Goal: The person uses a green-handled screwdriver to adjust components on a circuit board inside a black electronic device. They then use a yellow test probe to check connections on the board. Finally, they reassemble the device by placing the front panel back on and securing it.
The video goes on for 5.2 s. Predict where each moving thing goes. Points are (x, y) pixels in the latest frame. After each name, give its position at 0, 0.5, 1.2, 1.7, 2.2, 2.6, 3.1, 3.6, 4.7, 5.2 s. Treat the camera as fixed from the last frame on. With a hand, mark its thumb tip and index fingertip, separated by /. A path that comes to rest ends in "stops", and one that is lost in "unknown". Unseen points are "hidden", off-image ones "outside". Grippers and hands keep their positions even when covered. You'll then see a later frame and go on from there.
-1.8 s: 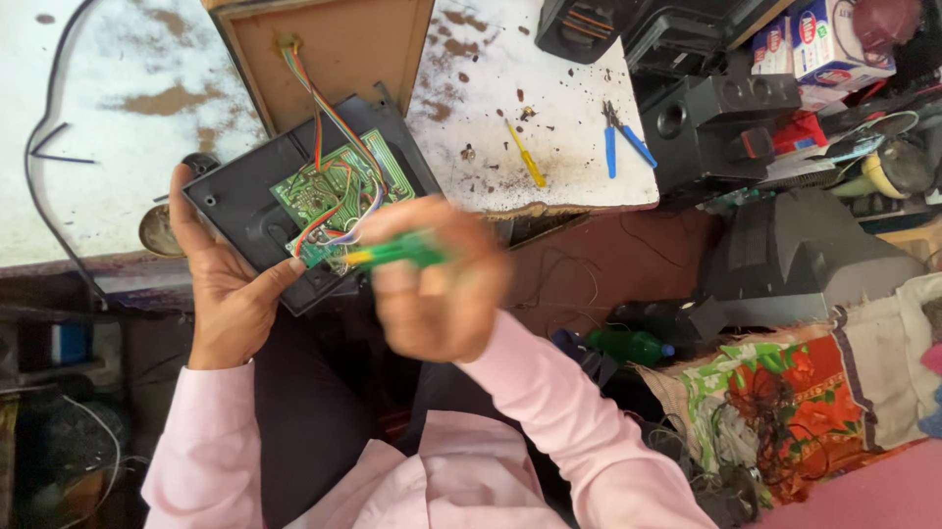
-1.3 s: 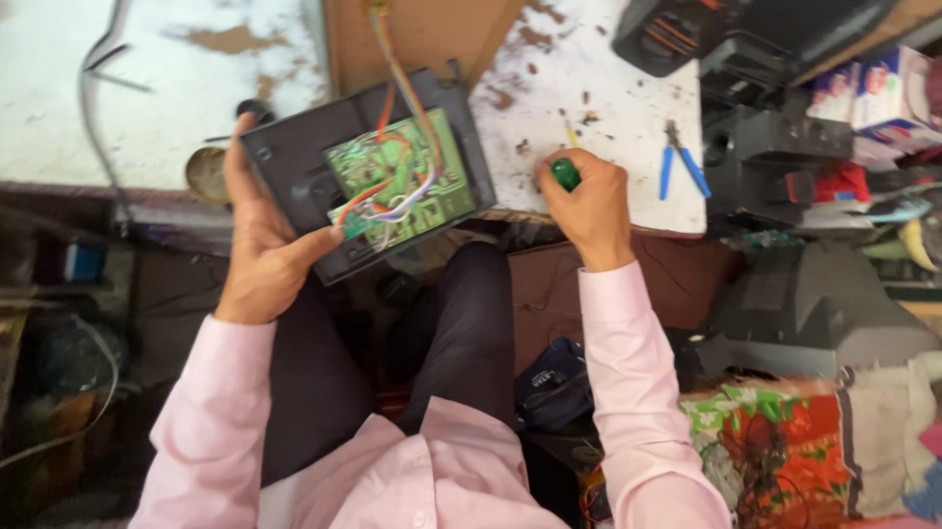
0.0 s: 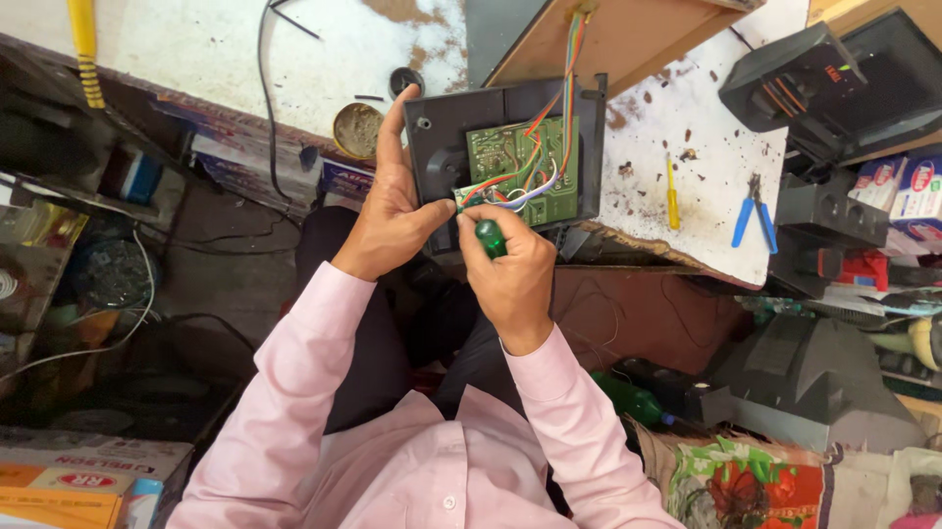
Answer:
green-handled screwdriver: (487, 234) (464, 247) (491, 246) (587, 277) (558, 266) (557, 273) (554, 285) (558, 294) (562, 294) (559, 283)
black front panel with circuit board: (503, 162) (505, 163) (509, 175) (510, 173) (511, 170) (510, 179) (521, 180) (523, 186) (520, 175) (519, 171)
left hand: (451, 210)/(407, 86) (452, 213)/(413, 88) (451, 228)/(423, 96) (464, 235)/(422, 94) (462, 231)/(422, 95) (462, 230)/(428, 91) (471, 230)/(446, 108) (473, 228)/(451, 114) (471, 224)/(452, 118) (469, 221)/(451, 122)
right hand: (463, 217)/(471, 210) (456, 242)/(471, 223) (474, 240)/(491, 234) (599, 305)/(646, 268) (561, 291)/(611, 260) (551, 311)/(627, 260) (563, 314)/(601, 296) (540, 319)/(606, 332) (532, 319)/(598, 335) (515, 327)/(588, 334)

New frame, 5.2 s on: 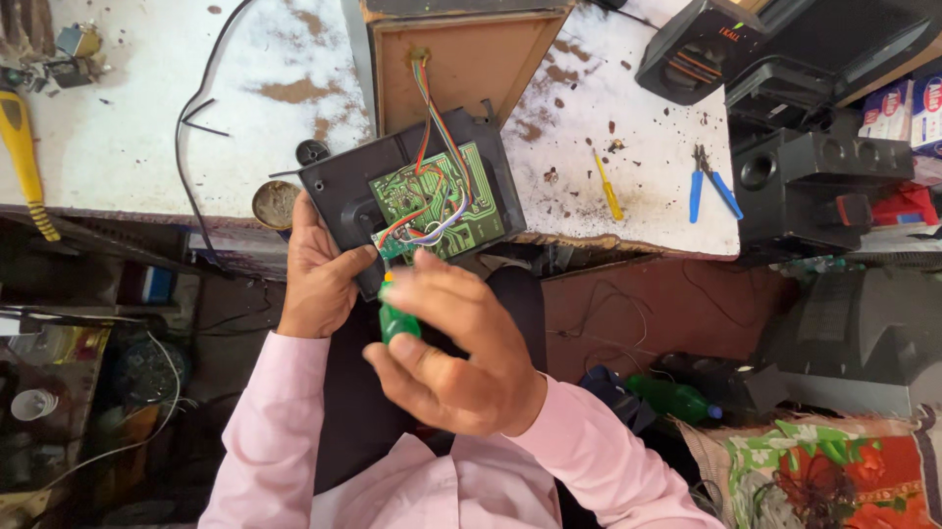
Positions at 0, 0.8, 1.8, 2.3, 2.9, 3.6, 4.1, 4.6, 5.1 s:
green-handled screwdriver: (393, 301) (410, 305) (401, 294) (379, 293) (359, 297) (383, 288) (364, 288) (386, 300) (614, 176)
black front panel with circuit board: (412, 198) (405, 203) (415, 197) (407, 193) (393, 191) (395, 191) (402, 190) (409, 197) (409, 210)
left hand: (374, 257)/(333, 170) (372, 262)/(321, 171) (375, 247)/(319, 160) (367, 245)/(312, 155) (355, 245)/(299, 151) (361, 244)/(305, 154) (365, 243)/(310, 153) (371, 250)/(325, 168) (373, 267)/(319, 159)
right hand: (372, 352)/(409, 346) (374, 350)/(422, 344) (414, 316)/(450, 316) (407, 310)/(419, 306) (388, 320)/(404, 312) (404, 316)/(409, 314) (378, 320)/(390, 312) (384, 324)/(385, 322) (603, 170)/(632, 127)

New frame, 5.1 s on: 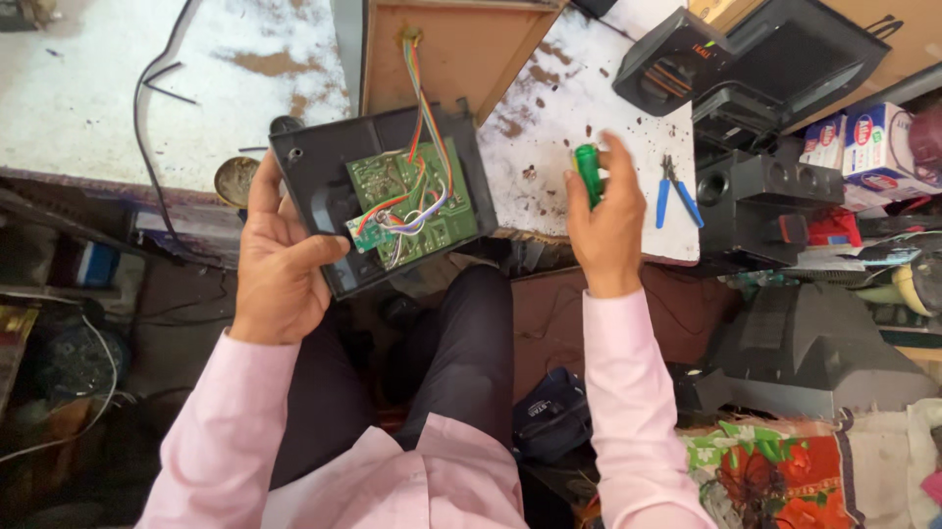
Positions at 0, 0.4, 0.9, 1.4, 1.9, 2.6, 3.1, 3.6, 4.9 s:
green-handled screwdriver: (589, 176) (569, 131) (561, 138) stops
black front panel with circuit board: (384, 195) (390, 209) (424, 202) (461, 165) (437, 154) (417, 152) (419, 158) (387, 161) (540, 192)
left hand: (344, 253)/(290, 135) (362, 234)/(281, 122) (430, 182)/(322, 98) (387, 207)/(376, 169) (387, 271)/(398, 227) (414, 253)/(396, 216) (419, 248)/(394, 208) (416, 248)/(407, 207) (481, 234)/(484, 222)
right hand: (578, 169)/(608, 129) (556, 137)/(573, 97) (471, 290)/(493, 234) (499, 245)/(502, 199) (485, 225)/(479, 182) (506, 222)/(516, 191) (615, 172)/(617, 164) (581, 167)/(581, 157) (620, 191)/(624, 185)

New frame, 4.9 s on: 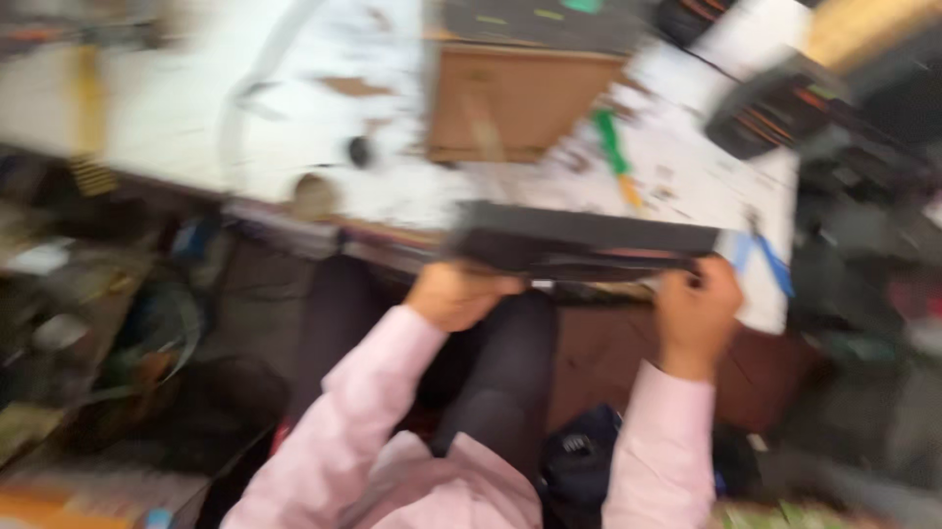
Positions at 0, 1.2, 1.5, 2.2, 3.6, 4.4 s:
black front panel with circuit board: (581, 247) (514, 210) (536, 188) (480, 195) (495, 185) (492, 181)
round black knob: (358, 151) (358, 151) (358, 151) (320, 289) (554, 303) (561, 292)
left hand: (512, 284)/(516, 272) (475, 291)/(464, 252) (485, 265)/(456, 236) (407, 268)/(423, 268) (476, 277)/(463, 242) (471, 274)/(462, 248)
right hand: (674, 257)/(680, 251) (589, 306)/(598, 302) (367, 289)/(350, 256) (294, 329)/(271, 279) (559, 338)/(569, 289) (559, 320)/(564, 274)

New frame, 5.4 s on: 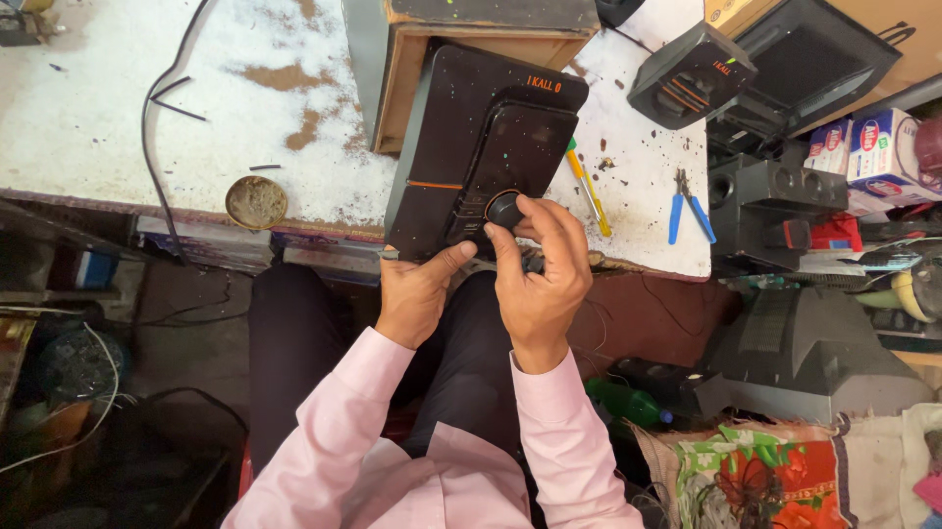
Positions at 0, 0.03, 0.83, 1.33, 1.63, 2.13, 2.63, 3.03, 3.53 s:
black front panel with circuit board: (480, 154) (480, 154) (477, 160) (484, 185) (484, 191) (514, 188) (503, 135) (498, 110) (495, 94)
round black knob: (505, 212) (505, 212) (505, 213) (507, 239) (508, 245) (528, 239) (515, 181) (507, 155) (508, 137)
left hand: (469, 248)/(458, 214) (469, 248)/(458, 214) (469, 250)/(457, 219) (467, 263)/(451, 227) (470, 268)/(452, 224) (450, 267)/(426, 225) (434, 176)/(410, 127) (423, 154)/(398, 108) (417, 141)/(389, 78)
right hand: (495, 226)/(522, 198) (494, 226)/(520, 198) (494, 224)/(511, 198) (503, 237)/(534, 183) (504, 244)/(535, 191) (528, 242)/(578, 164) (507, 176)/(558, 106) (503, 157)/(553, 99) (524, 124)/(564, 70)

